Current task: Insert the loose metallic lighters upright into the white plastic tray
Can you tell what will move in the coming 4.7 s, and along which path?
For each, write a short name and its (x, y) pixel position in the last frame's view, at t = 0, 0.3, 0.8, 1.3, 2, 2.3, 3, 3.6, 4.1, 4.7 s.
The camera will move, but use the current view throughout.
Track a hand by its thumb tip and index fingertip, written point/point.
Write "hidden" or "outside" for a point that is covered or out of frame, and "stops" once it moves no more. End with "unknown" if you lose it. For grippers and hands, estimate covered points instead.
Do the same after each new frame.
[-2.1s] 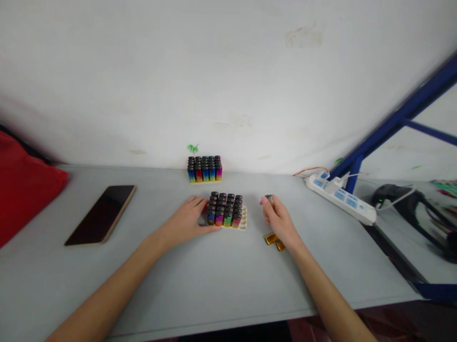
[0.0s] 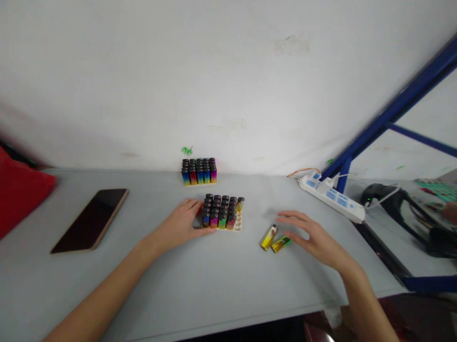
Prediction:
green and gold metallic lighter: (281, 243) (280, 236) (285, 192) (263, 212) (270, 212) (269, 213) (269, 209) (254, 217) (244, 210) (240, 208)
right hand: (282, 230)/(273, 221) (281, 237)/(277, 230) (286, 187)/(279, 191) (253, 199)/(256, 209) (258, 192)/(261, 211) (257, 196)/(256, 208) (252, 199)/(262, 216) (245, 204)/(256, 219) (237, 210)/(241, 216) (255, 242)/(253, 230)

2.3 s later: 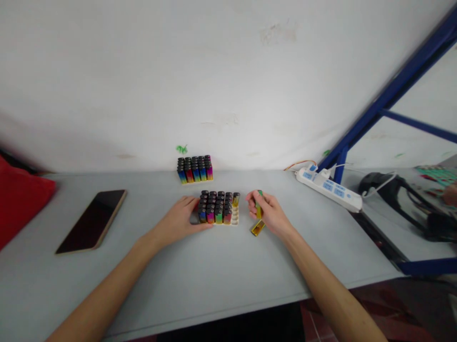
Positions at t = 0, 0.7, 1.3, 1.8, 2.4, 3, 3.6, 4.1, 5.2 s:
green and gold metallic lighter: (258, 206) (262, 202) (247, 211) (240, 205) (236, 204) stops
silver and gold metallic lighter: (258, 227) (258, 227) (258, 227) (258, 227) (260, 225) (261, 196) (263, 194) (255, 194) (236, 211)
right hand: (251, 191)/(252, 202) (247, 194)/(259, 211) (240, 199)/(253, 213) (234, 206)/(239, 211) (253, 235)/(251, 224) (251, 196)/(254, 194) (255, 187)/(260, 206) (250, 193)/(252, 208) (233, 214)/(241, 222)

